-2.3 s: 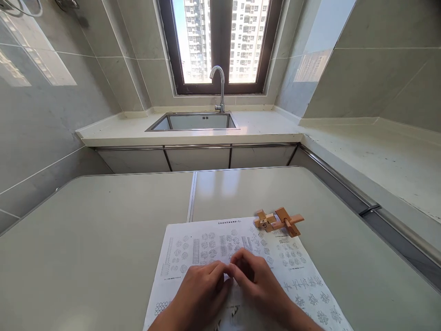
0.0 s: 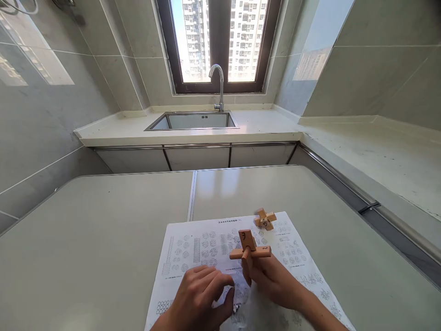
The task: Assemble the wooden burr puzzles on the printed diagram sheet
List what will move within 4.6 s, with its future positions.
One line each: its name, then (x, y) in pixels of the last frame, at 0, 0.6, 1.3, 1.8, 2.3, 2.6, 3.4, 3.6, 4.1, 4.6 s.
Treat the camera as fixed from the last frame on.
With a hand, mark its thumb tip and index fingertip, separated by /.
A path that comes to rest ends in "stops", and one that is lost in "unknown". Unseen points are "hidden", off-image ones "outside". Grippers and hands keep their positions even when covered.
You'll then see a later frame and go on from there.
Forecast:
flat brown notched wooden piece marked 1: (251, 252) (243, 296) (231, 279) (233, 282) (230, 275) (229, 272) (228, 269) (229, 270) (229, 273) (229, 276)
flat brown notched wooden piece marked 3: (247, 245) (241, 287) (226, 274) (226, 279) (222, 264) (221, 261) (220, 259) (220, 260) (216, 270) (215, 275)
flat brown wooden piece with oval slot: (247, 259) (245, 294) (234, 274) (236, 282) (233, 259) (233, 259) (235, 260) (235, 263) (232, 269) (232, 272)
left hand: (225, 283)/(231, 291) outside/(241, 260) (245, 327)/(229, 250) outside/(233, 255) (237, 319)/(216, 232) (233, 296)/(224, 237) (229, 296)/(224, 237) (232, 304)/(225, 237) (232, 313)/(223, 238) (231, 322)/(221, 237)
right hand: (242, 257)/(254, 286) (249, 320)/(272, 328) (242, 275)/(250, 295) (243, 284)/(255, 302) (238, 275)/(250, 289) (236, 277)/(252, 288) (234, 279)/(250, 289) (233, 278)/(249, 290) (231, 287)/(246, 297) (231, 289)/(246, 299)

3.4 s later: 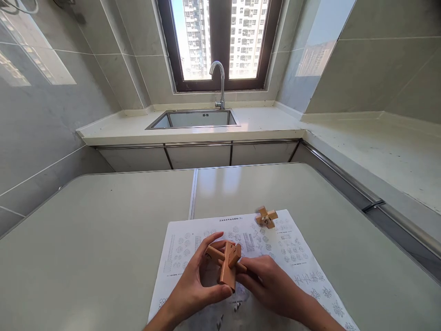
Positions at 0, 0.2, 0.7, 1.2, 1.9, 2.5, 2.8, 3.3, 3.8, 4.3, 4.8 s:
flat brown notched wooden piece marked 1: (228, 267) (229, 268) (229, 270) (230, 274) (195, 229) (190, 235) (187, 233) stops
flat brown notched wooden piece marked 3: (220, 257) (220, 258) (216, 268) (215, 272) (224, 257) (227, 251) (228, 250) (227, 260) (226, 261) (230, 258) (230, 253)
flat brown wooden piece with oval slot: (235, 257) (235, 260) (233, 267) (232, 270) (230, 261) (233, 255) (233, 253) (230, 265) (228, 263) (240, 263) (243, 258)
left hand: (230, 293)/(225, 235) (232, 301)/(226, 235) (232, 310)/(224, 236) (232, 319)/(221, 235) (203, 236)/(187, 216) (197, 240)/(188, 219) (195, 238)/(188, 218) (212, 246)/(218, 257) (215, 245)/(217, 261) stops
right hand: (234, 276)/(251, 287) (234, 275)/(250, 287) (231, 284)/(247, 294) (231, 286)/(247, 296) (236, 274)/(253, 284) (237, 266)/(244, 283) (239, 263)/(252, 280) (238, 275)/(241, 290) (247, 281)/(229, 255) (249, 265)/(237, 251) (249, 258)/(238, 249)

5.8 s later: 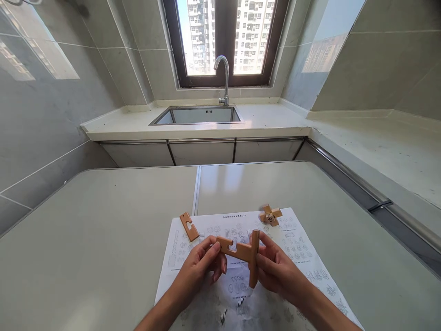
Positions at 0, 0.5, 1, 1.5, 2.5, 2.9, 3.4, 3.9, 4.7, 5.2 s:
flat brown notched wooden piece marked 1: (189, 226) (189, 226) (189, 226) (189, 226) (195, 233) (188, 223) (182, 230) (175, 237) stops
flat brown notched wooden piece marked 3: (235, 249) (223, 255) (227, 267) (229, 269) (223, 272) (219, 261) (213, 257) (211, 263) (194, 242) (185, 230)
flat brown wooden piece with oval slot: (254, 258) (251, 246) (240, 253) (236, 256) (236, 270) (231, 258) (224, 255) (222, 254) (195, 224) (193, 221)
left hand: (221, 242)/(224, 254) (212, 235)/(211, 252) (218, 250)/(212, 263) (219, 253)/(213, 265) (203, 234)/(201, 230) (203, 235)/(203, 238) (225, 273)/(223, 233) (226, 273)/(230, 236) (204, 233)/(200, 210) (233, 273)/(249, 248)
right hand: (254, 253)/(247, 244) (249, 240)/(245, 234) (240, 257)/(236, 244) (239, 257)/(235, 250) (233, 296)/(229, 265) (232, 281)/(230, 265) (236, 273)/(227, 267) (236, 272)/(227, 267) (238, 272)/(228, 266) (242, 268)/(234, 270)

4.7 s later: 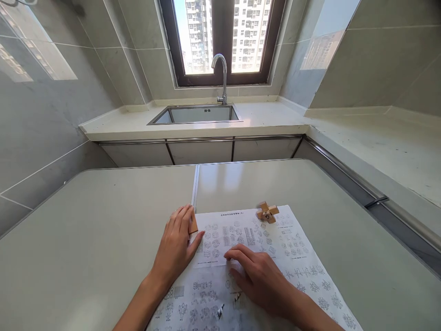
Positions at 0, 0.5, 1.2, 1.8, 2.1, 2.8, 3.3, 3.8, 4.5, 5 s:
flat brown notched wooden piece marked 3: (190, 242) (178, 229) stops
light notched wooden bar: (267, 212) (267, 212) (267, 212) (267, 212) (265, 216) (227, 256) (229, 278) (229, 277) (227, 265) (228, 266)
light notched wooden bar: (269, 211) (269, 211) (269, 211) (269, 211) (266, 216) (229, 259) (231, 270) (230, 269) (231, 264) (230, 270)
light wooden bar with narrow neck: (267, 215) (267, 215) (267, 215) (267, 215) (264, 218) (231, 251) (226, 264) (227, 263) (227, 251) (230, 253)
left hand: (202, 231)/(198, 208) (230, 270)/(245, 245) (228, 270)/(244, 244) (229, 274)/(242, 244) (229, 274)/(243, 244) (234, 280)/(236, 243) (239, 313)/(241, 254) (243, 307)/(234, 255) (240, 283)/(229, 246) (242, 289)/(233, 246)
right hand: (235, 268)/(226, 263) (240, 265)/(231, 267) (237, 259)/(232, 263) (255, 227)/(265, 212) (257, 226)/(263, 213) (242, 258)/(240, 261) (234, 283)/(237, 291) (230, 275)/(229, 274) (231, 277)/(226, 254) (232, 265)/(228, 262)

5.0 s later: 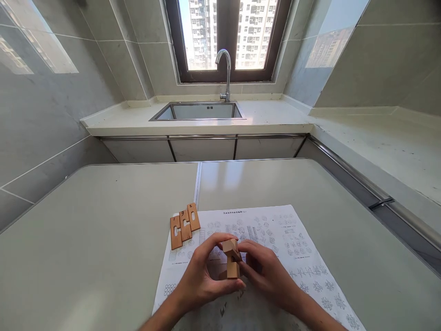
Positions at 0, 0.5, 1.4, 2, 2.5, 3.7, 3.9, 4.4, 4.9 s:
light notched wooden bar: (232, 264) (224, 251) (223, 257) (226, 265) (220, 260) (188, 250) (182, 248) stops
light notched wooden bar: (235, 268) (236, 277) (236, 277) (237, 262) (227, 256) (196, 245) (192, 243) stops
light wooden bar with narrow neck: (234, 251) (243, 254) (237, 252) (246, 243) (234, 250) (205, 239) (201, 237) stops
left hand: (247, 287)/(237, 243) (236, 273)/(230, 238) (225, 273)/(228, 243) (237, 281)/(238, 249) (234, 266)/(236, 240) (204, 243)/(214, 240) (226, 267)/(239, 269) (237, 282)/(237, 296) (237, 282)/(237, 294)
right hand: (235, 263)/(231, 260) (251, 264)/(246, 277) (244, 262)/(248, 269) (250, 248)/(252, 253) (240, 259)/(238, 255) (244, 259)/(233, 255) (243, 258)/(234, 257) (242, 256)/(236, 262) (240, 258)/(238, 264)

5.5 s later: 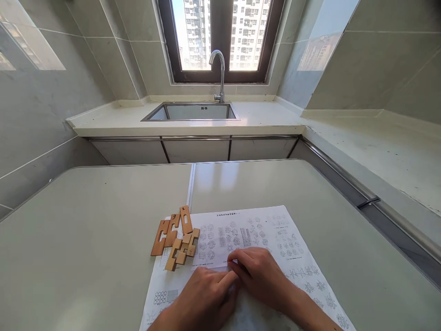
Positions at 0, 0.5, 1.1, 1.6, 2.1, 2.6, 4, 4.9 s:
flat brown notched wooden piece marked 1: (160, 237) (160, 237) (160, 237) (160, 237) (160, 237) (160, 237) (168, 225) hidden
flat brown notched wooden piece marked 3: (172, 230) (172, 230) (172, 230) (172, 230) (172, 230) (172, 230) (176, 225) (177, 222)
left hand: (230, 286)/(230, 298) (229, 286)/(231, 298) (231, 285)/(231, 299) (230, 284)/(230, 298) (229, 284)/(231, 298) (230, 284)/(231, 297) (182, 221)/(165, 228) (181, 224)/(167, 221)

